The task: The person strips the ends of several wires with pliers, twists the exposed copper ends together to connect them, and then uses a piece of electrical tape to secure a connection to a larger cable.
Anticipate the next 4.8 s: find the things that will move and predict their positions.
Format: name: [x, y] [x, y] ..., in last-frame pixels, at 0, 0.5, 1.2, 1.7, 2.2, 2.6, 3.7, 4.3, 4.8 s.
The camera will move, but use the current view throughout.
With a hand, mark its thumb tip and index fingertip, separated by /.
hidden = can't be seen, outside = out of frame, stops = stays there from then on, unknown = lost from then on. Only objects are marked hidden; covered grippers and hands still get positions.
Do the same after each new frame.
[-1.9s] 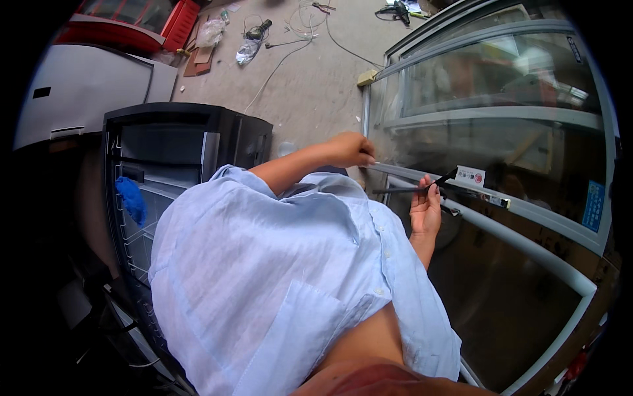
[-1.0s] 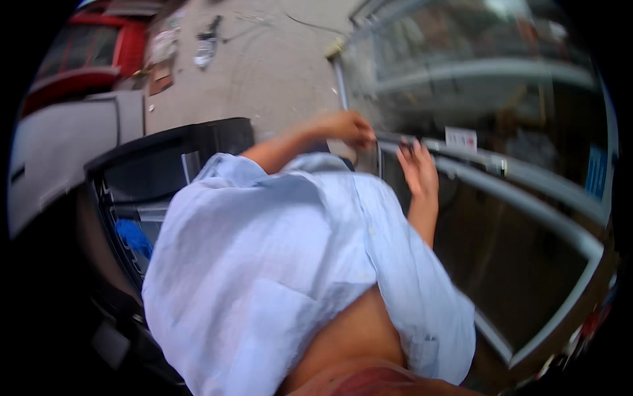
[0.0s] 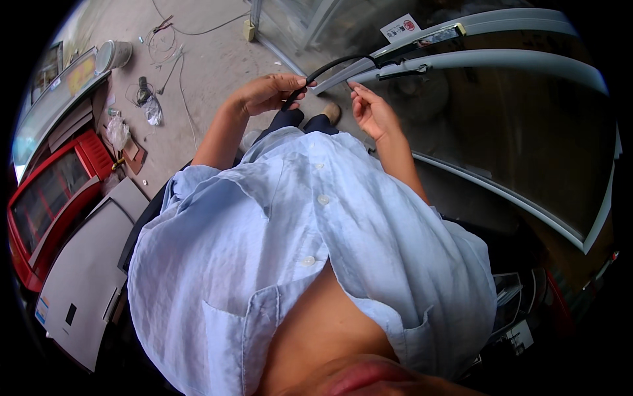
long black heat-shrink tube: [302, 86] [302, 89] [303, 90] [317, 73] [348, 89] [373, 104] [398, 94] [409, 104] [410, 98]
utility knife blade: [350, 85] [333, 73] [335, 71] [354, 72] [378, 81] [401, 97] [435, 95] [440, 101] [442, 94]
left hand: [303, 81]/[312, 85] [303, 85]/[312, 90] [303, 88]/[313, 87] [330, 70]/[334, 68] [359, 83]/[361, 78] [386, 109]/[415, 84] [418, 91]/[419, 90] [432, 104]/[430, 101] [438, 99]/[435, 100]
right hand: [359, 89]/[353, 85] [352, 84]/[346, 83] [353, 83]/[345, 82] [367, 83]/[361, 79] [393, 94]/[384, 88] [417, 115]/[406, 104] [437, 112]/[430, 109] [444, 121]/[441, 114] [447, 114]/[439, 107]

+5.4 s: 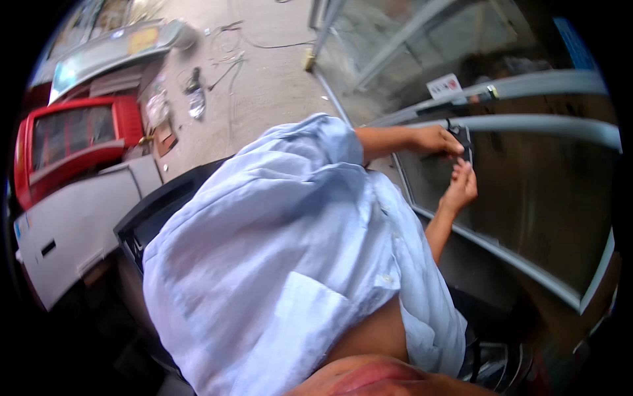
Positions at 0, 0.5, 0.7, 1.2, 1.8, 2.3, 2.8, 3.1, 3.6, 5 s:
long black heat-shrink tube: [442, 148] [434, 148] [434, 147] [426, 140] [366, 124] [361, 127] [367, 125] [375, 124] [401, 130] [447, 145]
utility knife blade: [467, 148] [461, 140] [461, 141] [457, 140] [408, 128] [403, 121] [401, 119] [410, 117] [430, 117] [467, 139]
left hand: [460, 150]/[455, 157] [453, 138]/[450, 152] [453, 138]/[449, 151] [453, 134]/[451, 143] [391, 113]/[388, 118] [383, 118]/[390, 119] [385, 118]/[388, 120] [401, 114]/[394, 118] [422, 120]/[416, 122] [466, 145]/[458, 149]
right hand: [468, 163]/[461, 158] [463, 157]/[453, 155] [465, 157]/[456, 155] [461, 156]/[452, 155] [416, 143]/[415, 143] [412, 132]/[409, 135] [413, 129]/[411, 130] [421, 128]/[417, 129] [440, 132]/[435, 131] [472, 158]/[462, 153]

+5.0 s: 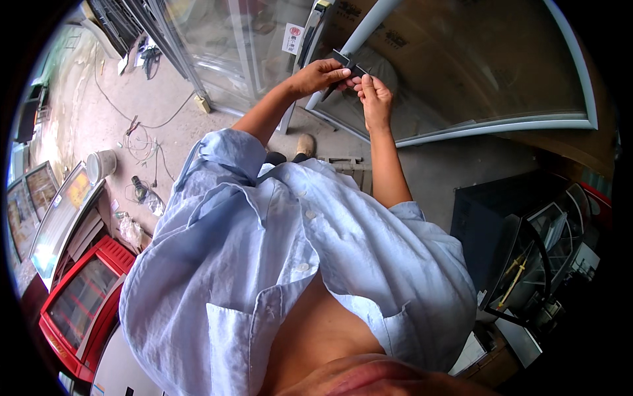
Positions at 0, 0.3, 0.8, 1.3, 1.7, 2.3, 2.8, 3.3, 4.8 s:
long black heat-shrink tube: [333, 85] [332, 87] [318, 97] [306, 94] [289, 84] [194, 127] [170, 209] [188, 211] [158, 147]
utility knife blade: [349, 64] [351, 66] [341, 67] [339, 75] [423, 79] [294, 59] [203, 134] [158, 145] [153, 130]
left hand: [349, 70]/[348, 79] [349, 73]/[345, 82] [343, 75]/[339, 90] [334, 77]/[329, 91] [302, 72]/[312, 76] [183, 119]/[193, 112] [172, 206]/[176, 211] [187, 205]/[193, 207] [161, 139]/[160, 136]
right hand: [367, 76]/[356, 79] [367, 78]/[356, 81] [358, 76]/[348, 83] [358, 82]/[347, 86] [432, 95]/[422, 93] [308, 71]/[300, 73] [201, 133]/[206, 135] [148, 152]/[152, 149] [155, 118]/[154, 115]

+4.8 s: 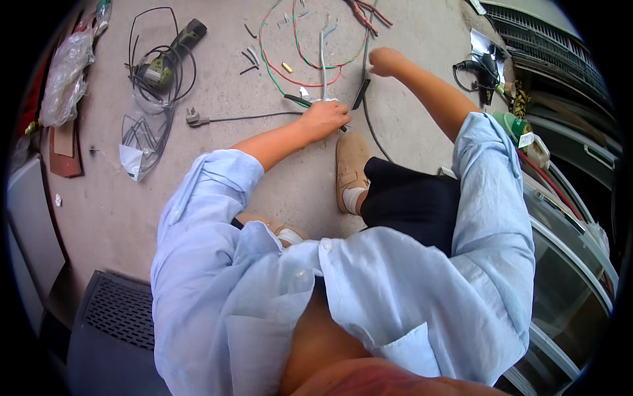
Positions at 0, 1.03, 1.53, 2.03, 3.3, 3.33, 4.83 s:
long black heat-shrink tube: [313, 107] [100, 147] [139, 147] [176, 149] [233, 151] [234, 151] [259, 69]
long grey cable with stripped wires: [324, 87] [426, 177] [354, 171] [285, 144] [273, 150] [273, 149] [289, 129]
short grey cord with plug: [255, 117] [136, 100] [124, 170] [217, 147] [231, 152] [231, 152] [237, 125]
left hand: [337, 123]/[346, 121] [71, 89]/[92, 66] [88, 145]/[91, 126] [216, 96]/[225, 99] [266, 112]/[277, 111] [267, 112]/[277, 111] [269, 76]/[271, 81]

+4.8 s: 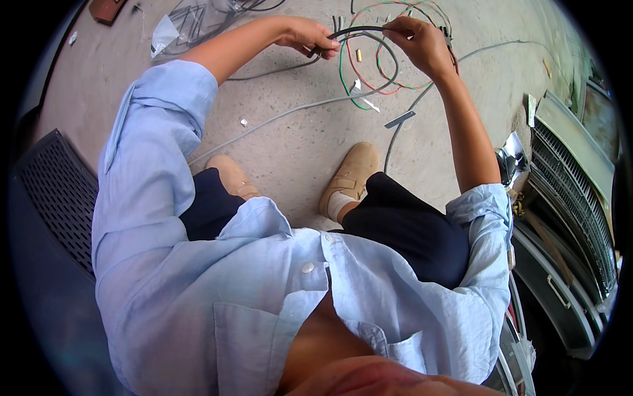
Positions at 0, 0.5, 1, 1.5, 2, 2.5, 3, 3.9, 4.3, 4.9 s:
long black heat-shrink tube: [346, 31] [344, 32] [346, 33] [336, 43] [451, 76] [439, 101] stops
long grey cable with stripped wires: [321, 103] [325, 102] [327, 104] [328, 108] [332, 109] [321, 108] [313, 113] [313, 113] [319, 120] [313, 139]
short grey cord with plug: [277, 70] [280, 68] [281, 68] [274, 79] [275, 83] [268, 87] [275, 87] [257, 83] [246, 101] [252, 95]
left hand: [339, 47]/[335, 52] [346, 45]/[342, 50] [346, 43]/[341, 49] [339, 50]/[333, 55] [333, 52]/[328, 59] [321, 38]/[322, 48] [318, 44]/[323, 61] [330, 79]/[327, 81] [316, 79]/[311, 85] [340, 41]/[336, 43]
right hand: [386, 33]/[388, 28] [387, 31]/[386, 25] [388, 35]/[383, 29] [383, 44]/[374, 42] [454, 101]/[447, 101] [527, 119]/[518, 112] unknown

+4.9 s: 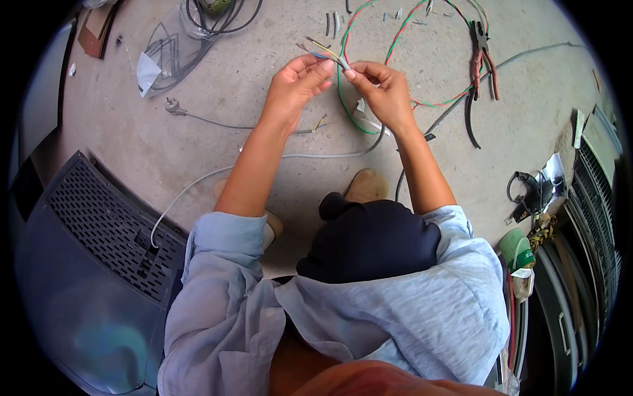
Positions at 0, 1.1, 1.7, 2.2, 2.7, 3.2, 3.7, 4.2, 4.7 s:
long grey cable with stripped wires: [321, 155] [330, 167] [328, 168] [330, 166] [331, 167] [326, 160] stops
small black heat-shrink sleeve: [327, 24] [327, 24] [327, 24] [327, 24] [325, 20] [334, 69] [327, 81] [330, 84] [330, 86]
left hand: [326, 61]/[326, 60] [327, 87]/[329, 86] [349, 73]/[345, 69] [322, 26]/[313, 23] [323, 28]/[314, 23] [356, 73]/[353, 66] [347, 76]/[346, 73] [347, 79]/[349, 72] [350, 82]/[348, 75]
right hand: [349, 75]/[350, 73] [383, 69]/[374, 72] [360, 85]/[352, 87] [404, 83]/[396, 83] [398, 78]/[391, 75] [371, 83]/[377, 82] [367, 92]/[371, 87] [375, 91]/[367, 95] [372, 95]/[374, 90]

